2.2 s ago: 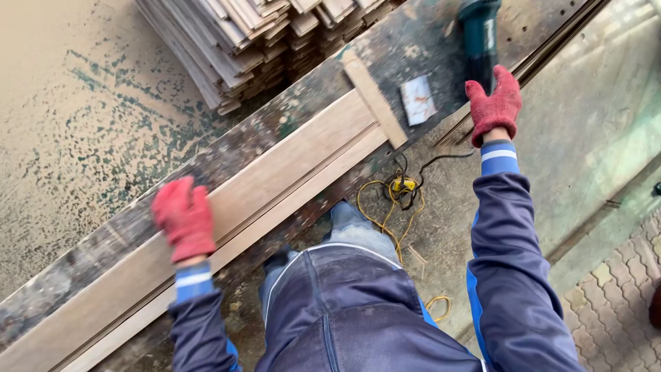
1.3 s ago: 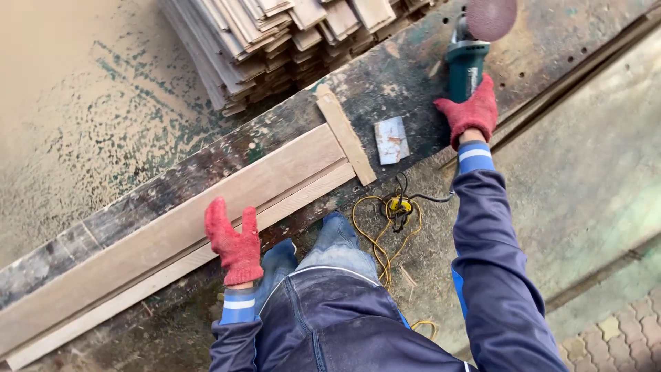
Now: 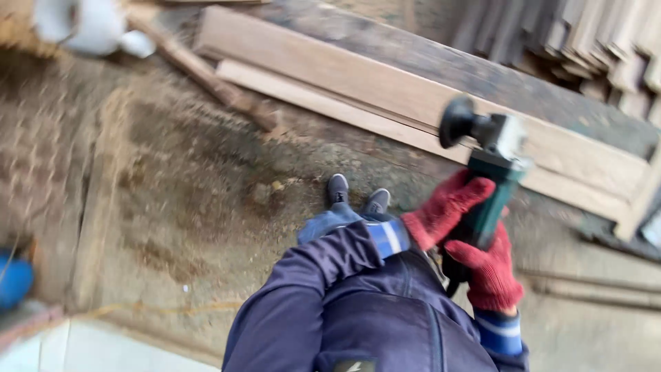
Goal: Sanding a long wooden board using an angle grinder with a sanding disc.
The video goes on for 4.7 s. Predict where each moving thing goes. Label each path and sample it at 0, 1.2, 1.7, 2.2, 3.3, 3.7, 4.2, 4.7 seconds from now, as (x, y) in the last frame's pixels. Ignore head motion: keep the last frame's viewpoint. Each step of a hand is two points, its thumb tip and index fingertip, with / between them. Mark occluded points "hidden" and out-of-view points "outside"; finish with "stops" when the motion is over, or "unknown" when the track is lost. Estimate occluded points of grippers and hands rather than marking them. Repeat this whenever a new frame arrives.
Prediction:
teal angle grinder with sanding disc: (491, 186) (334, 102) (342, 88) (346, 89) (259, 49) (366, 79) (280, 57) (261, 63)
left hand: (503, 175)/(500, 177) (361, 123)/(354, 112) (366, 111)/(361, 103) (369, 107)/(368, 102) (289, 60)/(288, 60) (387, 107)/(387, 101) (310, 74)/(309, 71) (293, 74)/(293, 73)
right hand: (428, 249)/(457, 219) (313, 160)/(343, 143) (310, 142)/(343, 135) (320, 141)/(346, 135) (252, 112)/(282, 94) (327, 127)/(354, 129) (262, 120)/(290, 108) (249, 128)/(278, 106)

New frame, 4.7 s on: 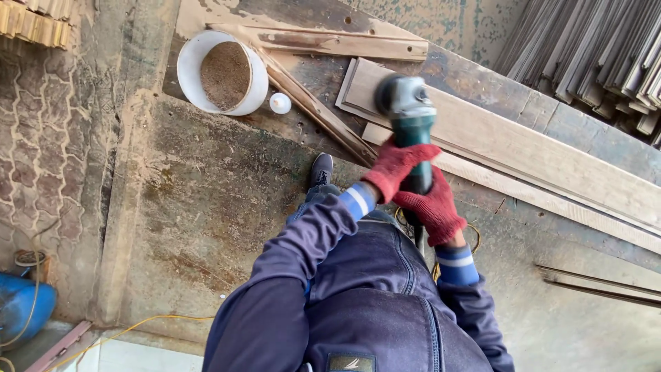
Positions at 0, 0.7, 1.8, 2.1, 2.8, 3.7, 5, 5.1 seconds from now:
teal angle grinder with sanding disc: (412, 132) (400, 113) (463, 146) (413, 135) (534, 182) (389, 127) (455, 164) (484, 176)
left hand: (438, 147)/(422, 135) (421, 133)/(413, 120) (486, 172)/(467, 155) (438, 148)/(420, 136) (558, 208)/(531, 188) (419, 136)/(395, 127) (466, 188)/(463, 169) (493, 213)/(490, 195)
right hand: (386, 201)/(411, 175) (376, 181)/(399, 159) (421, 203)/(445, 195) (388, 197)/(410, 174) (490, 223)/(507, 223) (376, 190)/(400, 159) (420, 213)/(435, 187) (447, 213)/(465, 191)

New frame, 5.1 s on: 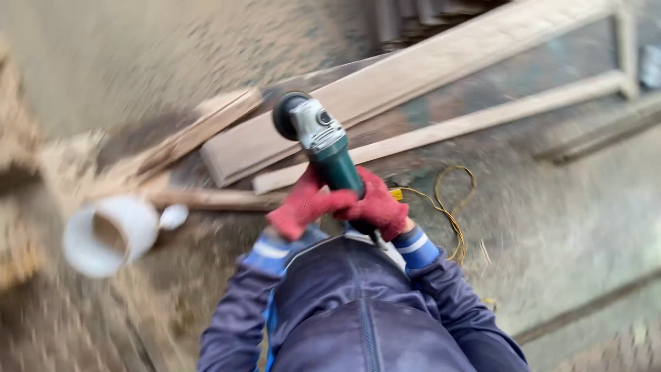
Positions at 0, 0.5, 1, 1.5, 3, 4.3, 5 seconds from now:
teal angle grinder with sanding disc: (335, 163) (526, 217) (511, 207) (349, 172) (275, 169) (296, 181) (372, 163)
long wide wooden board: (418, 72) (459, 90) (443, 114) (407, 117) stops
left hand: (355, 191)/(347, 176) (429, 97)/(413, 76) (436, 116)/(419, 101) (371, 175)/(358, 164) (299, 166)/(294, 161) (317, 183)/(311, 175) (390, 171)/(381, 158)
right hand: (330, 211)/(339, 180) (485, 249)/(503, 232) (473, 239)/(488, 221) (351, 233)/(359, 202) (275, 227)/(288, 197) (295, 241)/(308, 212) (352, 221)/(368, 201)

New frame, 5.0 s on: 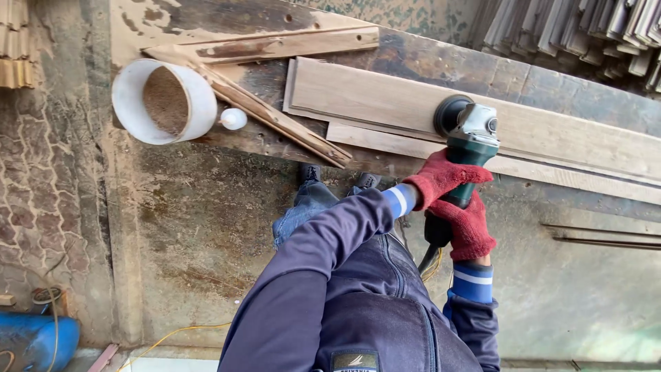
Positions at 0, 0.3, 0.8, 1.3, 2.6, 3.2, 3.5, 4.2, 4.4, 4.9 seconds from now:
teal angle grinder with sanding disc: (468, 157) (431, 151) (457, 159) (383, 141) (359, 113) (468, 128) (475, 134) (340, 132) (419, 140) (388, 147)
left hand: (485, 174)/(470, 156) (455, 167)/(440, 150) (477, 177)/(461, 158) (412, 150)/(396, 140) (390, 119)/(374, 113) (498, 145)/(478, 132) (503, 152)/(484, 139) (363, 133)/(360, 150) (441, 152)/(428, 139) (417, 156)/(402, 147)
right hand: (421, 206)/(441, 194) (396, 207)/(416, 185) (415, 210)/(436, 191) (360, 203)/(378, 173) (345, 179)/(361, 150) (434, 190)/(451, 173) (434, 190)/(451, 174) (334, 196)/(350, 164) (389, 203)/(408, 179) (370, 210)/(388, 182)

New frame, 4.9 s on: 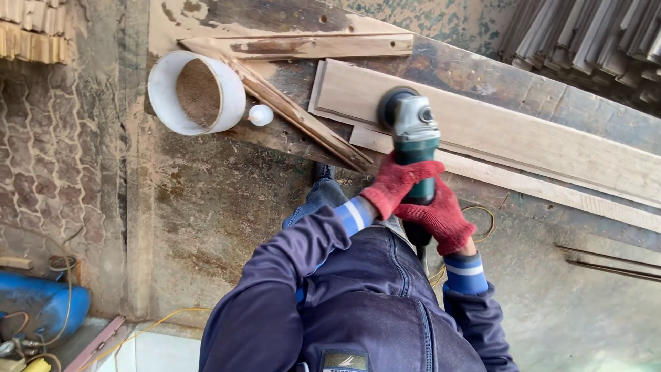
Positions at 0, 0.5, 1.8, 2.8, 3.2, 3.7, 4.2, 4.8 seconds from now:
teal angle grinder with sanding disc: (415, 153) (366, 126) (382, 123) (416, 139) (502, 181) (404, 151) (385, 123) (592, 267)
left hand: (445, 165)/(429, 154) (400, 133)/(388, 127) (417, 134)/(399, 127) (446, 149)/(425, 139) (527, 202)/(507, 181) (429, 170)/(424, 161) (415, 133)/(397, 125) (520, 138)/(526, 119)
right hand: (391, 214)/(411, 188) (355, 186)/(373, 154) (362, 189)/(381, 161) (399, 201)/(416, 172) (459, 230)/(476, 211) (381, 212)/(399, 184) (369, 186)/(387, 157) (538, 274)/(547, 267)

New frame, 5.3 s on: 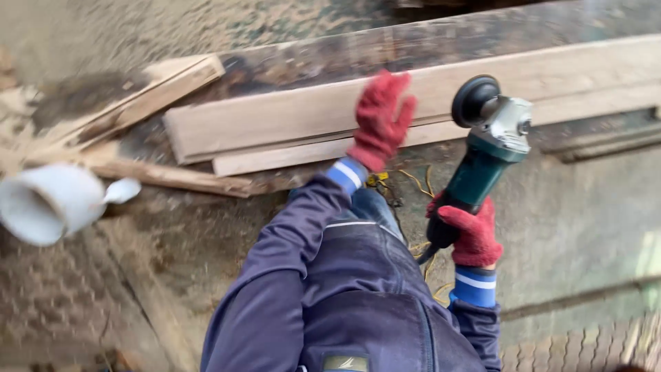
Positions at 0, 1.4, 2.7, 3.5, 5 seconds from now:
teal angle grinder with sanding disc: (483, 167) (224, 157) (368, 156) (224, 165) (387, 147)
left hand: (413, 103)/(408, 78) (249, 150)/(252, 145) (388, 167)/(381, 148) (248, 154)/(253, 152) (407, 153)/(397, 140)
right hand: (440, 215)/(442, 197) (234, 221)/(247, 182) (349, 221)/(365, 189) (234, 226)/(250, 181) (364, 206)/(379, 184)

